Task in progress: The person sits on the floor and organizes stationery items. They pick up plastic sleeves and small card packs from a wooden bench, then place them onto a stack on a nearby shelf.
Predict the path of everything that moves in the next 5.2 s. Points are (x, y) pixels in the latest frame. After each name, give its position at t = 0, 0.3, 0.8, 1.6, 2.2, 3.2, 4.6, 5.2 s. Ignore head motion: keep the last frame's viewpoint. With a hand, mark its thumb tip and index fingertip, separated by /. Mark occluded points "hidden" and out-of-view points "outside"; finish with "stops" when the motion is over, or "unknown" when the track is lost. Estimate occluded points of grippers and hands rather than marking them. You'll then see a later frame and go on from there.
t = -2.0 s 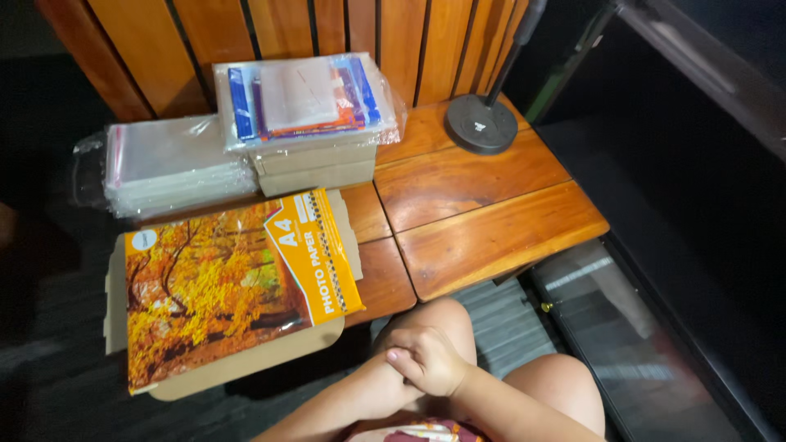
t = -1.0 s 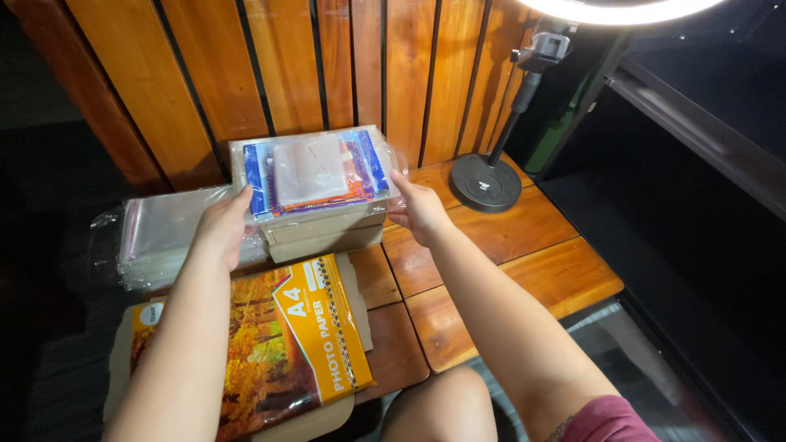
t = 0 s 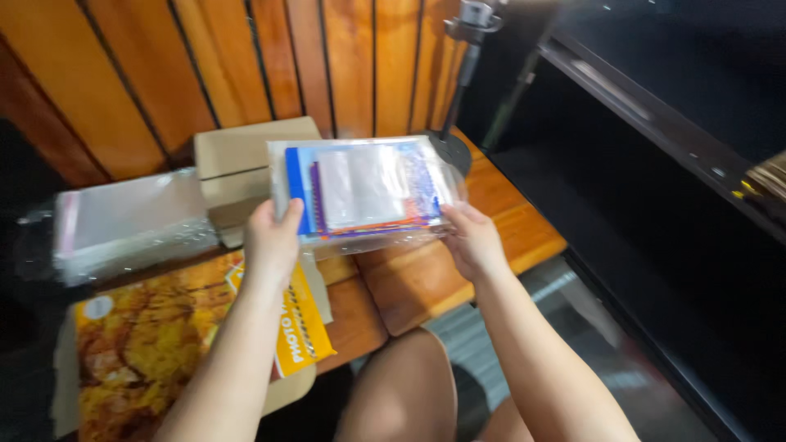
small pack of clear sleeves: (361, 187) (447, 217) (460, 251) (458, 253) (374, 268) (345, 255) stops
orange and purple Halloween packs: (383, 223) (472, 257) (496, 284) (503, 291) (437, 313) (474, 276) stops
blue printed pack: (364, 190) (450, 222) (470, 256) (470, 258) (402, 272) stops
thin stack of large clear sleeves: hidden hidden hidden (468, 217) (468, 252) (466, 250) (487, 250) (488, 243)
wrapped pack of clear sleeves with pink strips: (393, 238) (464, 273) (534, 277) (545, 261) (503, 294) stops
left hand: (303, 199)/(297, 203) (391, 224)/(382, 224) (419, 252)/(404, 249) (436, 259)/(407, 242) (365, 245)/(342, 235) (413, 242)/(397, 233) (436, 245)/(432, 225) (436, 242)/(438, 217)
right hand: (439, 204)/(440, 199) (514, 240)/(514, 238) (520, 279)/(533, 268) (499, 267)/(519, 267) (407, 316)/(413, 306) (530, 274)/(533, 269) (541, 277)/(539, 275) (538, 288)/(547, 280)

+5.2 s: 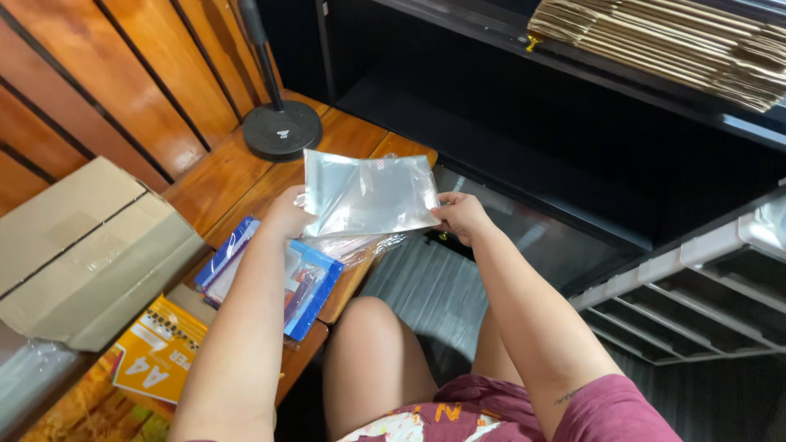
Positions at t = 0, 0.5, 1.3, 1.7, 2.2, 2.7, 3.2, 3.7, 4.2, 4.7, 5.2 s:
thin stack of large clear sleeves: (370, 194) (383, 171) outside outside outside outside outside outside hidden hidden hidden
wrapped pack of clear sleeves with pink strips: (356, 247) (356, 247) (356, 247) (356, 247) (356, 247) (356, 247) (356, 247) (356, 247) (356, 247) (362, 214) (358, 214)
left hand: (323, 219)/(313, 193) (331, 196)/(316, 165) outside outside outside outside outside outside (320, 217)/(307, 207) (325, 247)/(289, 237) (337, 238)/(293, 236)
right hand: (431, 209)/(436, 197) (445, 189)/(450, 171) (736, 25)/outside outside outside outside outside outside (525, 153)/(529, 145) (426, 211)/(434, 196) (411, 221)/(420, 205)

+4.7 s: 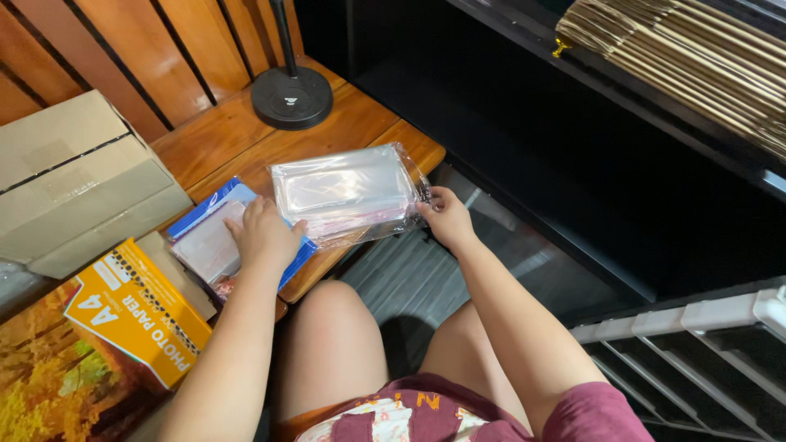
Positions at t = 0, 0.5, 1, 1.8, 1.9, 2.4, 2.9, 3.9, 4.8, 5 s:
wrapped pack of clear sleeves with pink strips: (348, 193) (339, 192) (367, 186) (380, 183) (379, 182) (381, 178) (383, 176) (382, 181) (438, 79) hidden
left hand: (303, 219)/(271, 202) (316, 212)/(273, 201) (344, 203)/(310, 184) (344, 200)/(331, 192) (338, 197)/(329, 189) (333, 199)/(322, 186) (334, 197)/(324, 183) (333, 200)/(324, 186) (269, 124)/(259, 74) (255, 45)/outside
right hand: (417, 204)/(431, 191) (400, 211)/(415, 197) (425, 213)/(437, 199) (443, 214)/(448, 210) (443, 213)/(448, 209) (445, 208)/(455, 198) (444, 205)/(448, 194) (444, 206)/(448, 196) (497, 141)/(514, 115) (586, 77)/(618, 44)

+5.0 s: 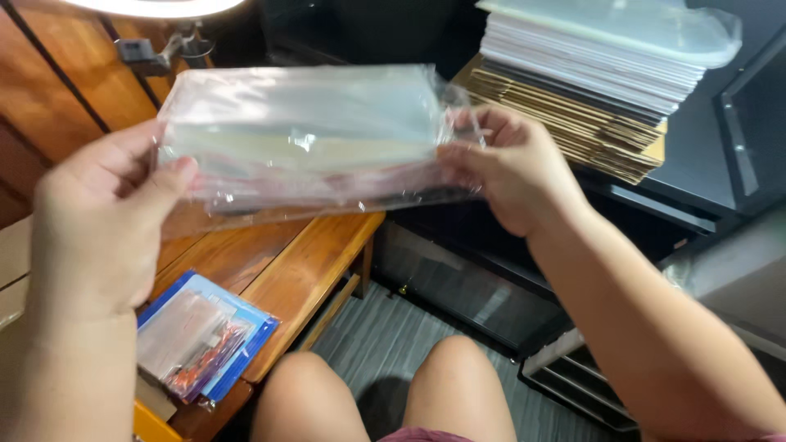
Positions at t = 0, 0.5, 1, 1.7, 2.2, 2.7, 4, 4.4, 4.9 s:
small pack of clear sleeves: (176, 336) (176, 336) (176, 336) (176, 336) (176, 336) (176, 336) (183, 336) (183, 342) (211, 334)
orange and purple Halloween packs: (209, 361) (209, 361) hidden hidden hidden hidden (205, 371) (210, 369) (240, 352)
blue printed pack: (206, 336) (206, 336) (206, 336) (206, 336) (206, 336) (206, 336) (216, 343) (210, 341) (237, 328)
wrapped pack of clear sleeves with pink strips: (313, 141) outside outside outside (598, 5) (605, 9) hidden hidden hidden
left hand: (192, 166)/(178, 117) outside outside outside outside outside (202, 344)/(166, 317) (187, 326)/(148, 311) (213, 314)/(168, 310)
right hand: (438, 150)/(451, 127) outside outside (727, 4)/outside (691, 26)/(727, 11) (714, 38)/(728, 17) (381, 246)/(382, 244) (308, 332)/(308, 328) (269, 368)/(273, 356)

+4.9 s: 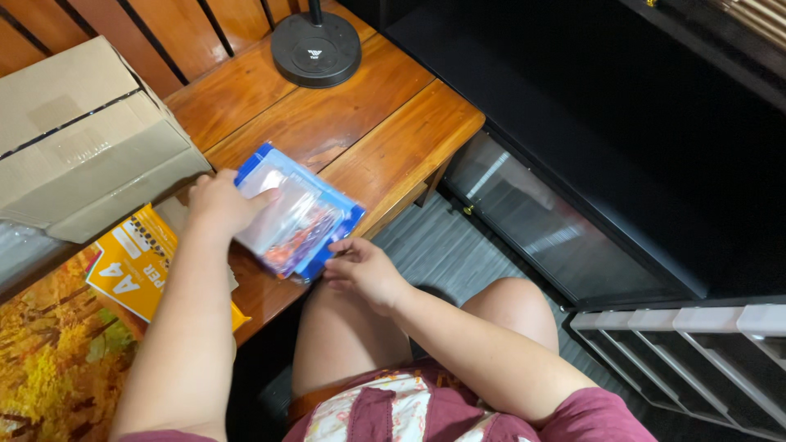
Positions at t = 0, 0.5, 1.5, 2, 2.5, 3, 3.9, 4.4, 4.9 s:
small pack of clear sleeves: (273, 211) (307, 199) (289, 163) (251, 157) stops
orange and purple Halloween packs: (300, 238) (348, 207) (344, 182) (335, 177) (335, 177) (328, 171) (367, 157) (456, 191) (456, 191)
blue printed pack: (298, 212) (319, 202) (374, 186) (389, 186) (389, 185) (393, 179) (506, 183) (507, 174) (513, 147)
left hand: (276, 192)/(233, 175) (353, 222)/(302, 173) (345, 177)/(297, 144) (309, 160)/(274, 132) (380, 228)/(327, 167) (327, 203)/(325, 170) (394, 186)/(404, 163) (440, 185)/(425, 162) (418, 170)/(402, 133)
right hand: (326, 263)/(331, 250) (357, 245)/(369, 225) (418, 214)/(426, 205) (435, 212)/(443, 198) (427, 209)/(430, 197) (437, 204)/(442, 185) (547, 217)/(556, 201) (546, 214)/(554, 196) (556, 210)/(572, 176)

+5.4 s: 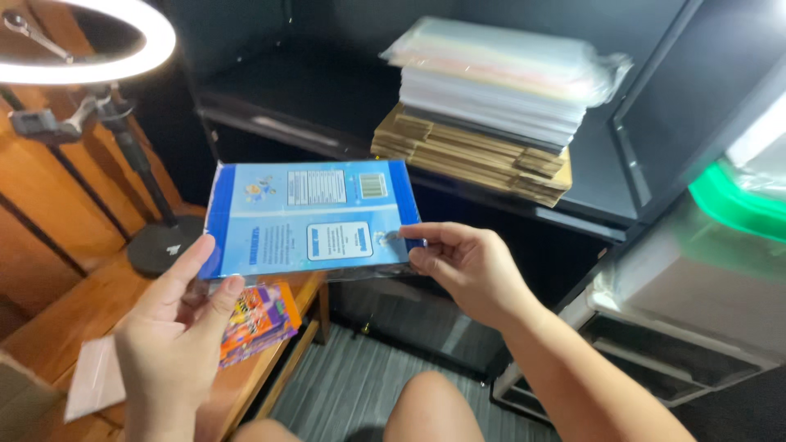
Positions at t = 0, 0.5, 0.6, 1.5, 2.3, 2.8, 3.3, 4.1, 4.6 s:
orange and purple Halloween packs: (254, 319) (254, 319) (254, 319) (254, 319) (254, 319) (254, 319) (254, 319) (222, 329) (219, 332)
blue printed pack: (313, 217) (433, 34) (457, 6) (514, 27) (517, 39) (521, 73) (521, 73) hidden hidden
left hand: (234, 283)/(203, 243) (341, 102)/(325, 55) (366, 60)/(347, 21) (437, 35)/(439, 21) (434, 50)/(425, 29) (351, 162)/(341, 127) (230, 351)/(217, 336) (229, 370)/(208, 356) (227, 368)/(205, 355)
right hand: (413, 254)/(400, 233) (556, 86)/(538, 63) (555, 69)/(562, 38) (568, 74)/(575, 54) (557, 84)/(580, 57) (537, 103)/(556, 79) (379, 233)/(375, 228) (275, 348)/(274, 322) (275, 345)/(268, 317)

